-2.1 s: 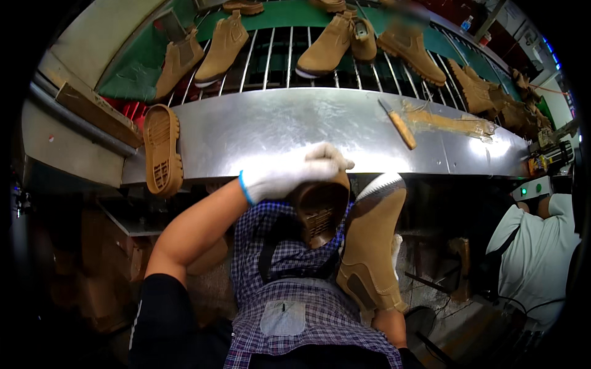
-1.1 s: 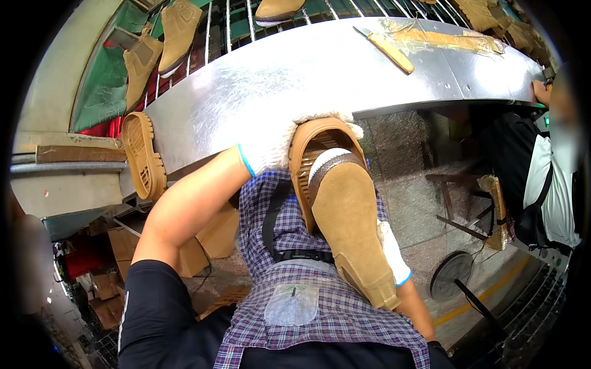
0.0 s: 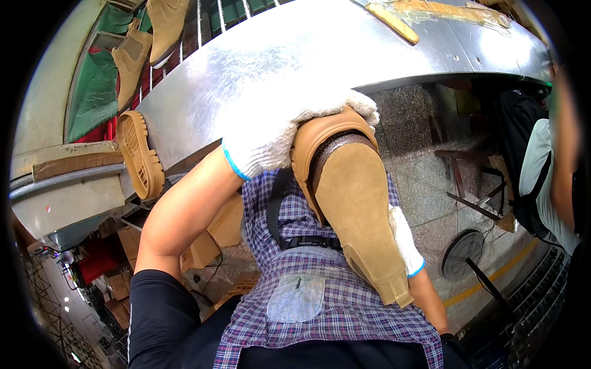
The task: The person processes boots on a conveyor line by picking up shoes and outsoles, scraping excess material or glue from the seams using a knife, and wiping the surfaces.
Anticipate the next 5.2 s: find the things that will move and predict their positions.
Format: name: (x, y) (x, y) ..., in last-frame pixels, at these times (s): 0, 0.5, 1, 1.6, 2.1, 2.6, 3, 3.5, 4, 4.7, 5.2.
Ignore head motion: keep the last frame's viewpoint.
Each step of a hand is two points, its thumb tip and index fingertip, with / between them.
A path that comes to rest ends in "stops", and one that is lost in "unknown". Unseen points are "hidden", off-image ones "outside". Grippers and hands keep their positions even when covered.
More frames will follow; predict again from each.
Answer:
tan suede boot upper: (360, 214) (360, 216) (361, 215) (367, 213) (370, 205) (316, 172) (274, 195) (277, 161) (265, 162) (261, 157) (246, 158)
tan rubber outsole: (312, 157) (311, 155) (313, 167) (322, 170) (334, 174) (317, 70) (286, 135) (278, 101) (278, 104) (276, 96) (262, 93)
wooden-handled knife: (387, 19) (387, 19) (387, 19) (387, 19) (387, 19) (387, 19) (387, 19) (387, 19) (289, 129) (299, 135) (273, 74)
left hand: (333, 94)/(363, 107) (327, 86)/(360, 103) (351, 104)/(374, 115) (366, 108)/(386, 118) (376, 105)/(391, 111) (281, 40)/(314, 51) (211, 102)/(245, 99) (234, 80)/(260, 80) (233, 75)/(263, 81) (243, 67)/(270, 76) (229, 70)/(263, 79)
right hand: (384, 204)/(362, 199) (387, 205)/(361, 199) (384, 202)/(362, 198) (385, 200)/(362, 198) (392, 196)/(359, 194) (348, 172)/(336, 170) (360, 141)/(358, 112) (403, 35)/(396, 39) (305, 136)/(311, 159) (311, 149)/(321, 152) (276, 104)/(292, 84)

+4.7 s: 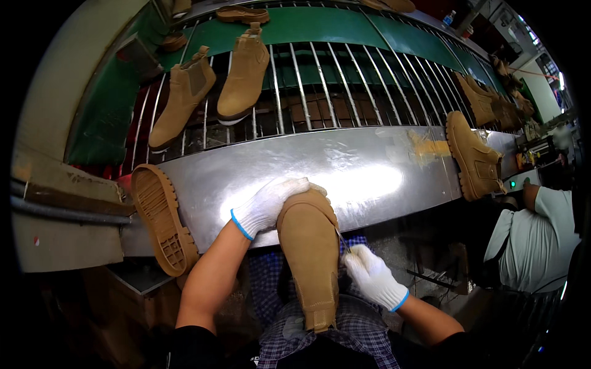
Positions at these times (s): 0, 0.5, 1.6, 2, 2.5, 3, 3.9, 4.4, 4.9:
tan suede boot upper: (310, 260) (306, 262) (313, 254) (320, 272) (253, 217) (267, 187) (342, 221) (386, 206) (407, 207)
tan rubber outsole: (328, 214) (324, 214) (319, 197) (293, 227) (313, 159) (351, 136) (420, 186) (440, 176) (450, 204)
wooden-handled knife: (348, 251) (342, 205) (371, 165) (393, 203) stops
left hand: (306, 181)/(322, 193) (300, 185)/(321, 198) (293, 199)/(299, 183) (253, 261)/(252, 239) (252, 255)/(210, 185) (270, 231)/(223, 144) (338, 274)/(310, 184) (384, 257)/(344, 189) (380, 253)/(353, 195)
right hand: (346, 257)/(346, 256) (329, 222)/(333, 202) (358, 169)/(369, 144) (313, 213)/(316, 181) (336, 229)/(333, 145) (401, 144)/(344, 99) (454, 225)/(426, 120) (461, 221)/(432, 125) (466, 247)/(451, 179)

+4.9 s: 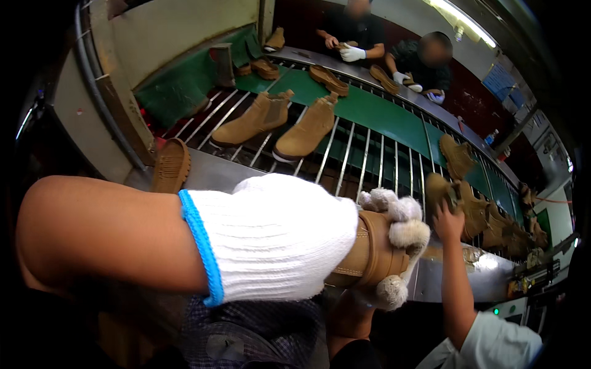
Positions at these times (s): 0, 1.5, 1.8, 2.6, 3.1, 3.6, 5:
tan suede boot upper: (351, 251) (267, 320) (266, 319) (272, 322) (271, 316) (269, 315) (275, 313)
tan rubber outsole: (383, 251) (298, 328) (302, 323) (308, 328) (307, 325) (304, 322) (311, 317)
left hand: (311, 277)/(312, 221) (211, 358)/(229, 359) (287, 328)/(288, 299) (291, 322)/(294, 295) (301, 303)/(281, 284) (276, 332)/(287, 306) (286, 323)/(295, 300)
right hand: (388, 299)/(393, 233) (287, 333)/(316, 312) (290, 324)/(320, 310) (320, 309)/(326, 311) (310, 299)/(328, 310) (279, 344)/(282, 344) (303, 318)/(320, 328)

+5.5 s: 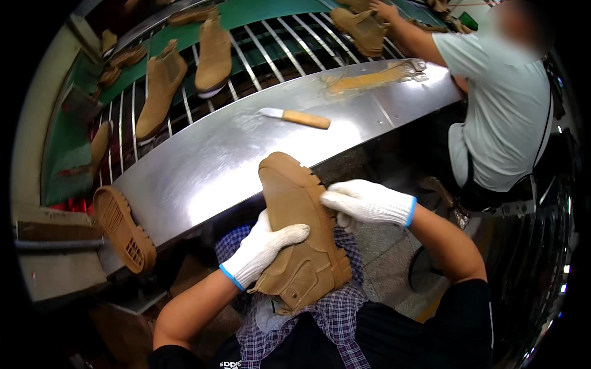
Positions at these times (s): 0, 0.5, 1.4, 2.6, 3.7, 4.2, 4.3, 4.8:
tan suede boot upper: (295, 235) (294, 241) (222, 155) (265, 165) (254, 169) (311, 97) (314, 64) (318, 40)
tan rubber outsole: (328, 214) (324, 214) (238, 137) (258, 127) (266, 104) (284, 108) (335, 59) (336, 31)
wooden-handled knife: (296, 118) (296, 118) (341, 106) (279, 149) (348, 101) stops
tan suede boot upper: (160, 88) (160, 88) (160, 88) (160, 88) (160, 88) (160, 88) (160, 88) (215, 56)
left hand: (312, 230)/(301, 206) (306, 228)/(294, 209) (207, 163)/(190, 110) (259, 190)/(215, 142) (282, 116)/(254, 92) (247, 105)/(233, 97) (230, 108)/(215, 100) (227, 69)/(199, 67)
right hand: (323, 197)/(333, 212) (324, 248)/(323, 234) (341, 121)/(344, 117) (293, 162)/(294, 137) (313, 138)/(318, 110) (331, 82)/(304, 82) (343, 43)/(329, 45) (284, 164)/(284, 157)

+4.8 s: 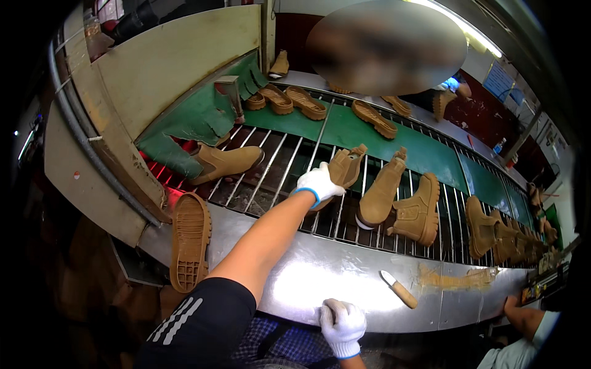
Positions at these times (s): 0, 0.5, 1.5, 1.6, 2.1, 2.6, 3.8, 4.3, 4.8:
tan suede boot upper: (340, 173) (370, 252) (374, 362) (379, 368) outside outside outside outside (335, 357)
tan rubber outsole: (190, 242) (190, 242) outside outside (337, 358) (337, 355) (339, 362) (326, 354) (329, 326)
left hand: (340, 192)/(322, 168) (343, 288)/(358, 243) (343, 337)/(353, 283) (348, 367)/(375, 318) (362, 321)/(371, 322) (355, 318)/(362, 327) (367, 341)/(372, 342) (373, 334)/(376, 336) (363, 289)/(377, 296)
right hand: (326, 305)/(330, 301) (369, 284)/(334, 288) (409, 360)/(369, 346) outside/(368, 355) outside/(339, 366) outside outside outside (354, 354)/(332, 341)

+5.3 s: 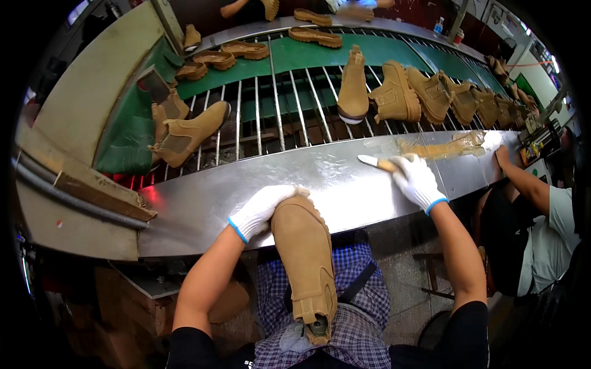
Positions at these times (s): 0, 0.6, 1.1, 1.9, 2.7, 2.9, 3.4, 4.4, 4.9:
wooden-handled knife: (383, 164) (326, 257) (304, 197) (357, 216) (353, 208) stops
tan suede boot upper: (305, 263) (295, 262) (294, 262) (292, 259) (285, 280) (302, 280) (275, 297) (183, 225) (192, 205)
tan rubber outsole: (314, 210) (310, 222) (295, 209) (301, 210) (284, 220) (303, 217) (262, 241) (213, 197) (272, 155)
left hand: (297, 189)/(306, 195) (292, 235)/(301, 210) (293, 233)/(301, 214) (291, 229)/(277, 197) (275, 243)/(270, 214) (301, 244)/(292, 210) (269, 276)/(255, 234) (198, 264)/(176, 198) (195, 237)/(161, 174)
right hand: (398, 176)/(397, 159) (323, 271)/(316, 280) (303, 223)/(329, 229) (356, 229)/(369, 224) (296, 234)/(292, 225) (310, 210)/(299, 207) (280, 259)/(265, 227) (306, 230)/(295, 164) (315, 134)/(281, 116)

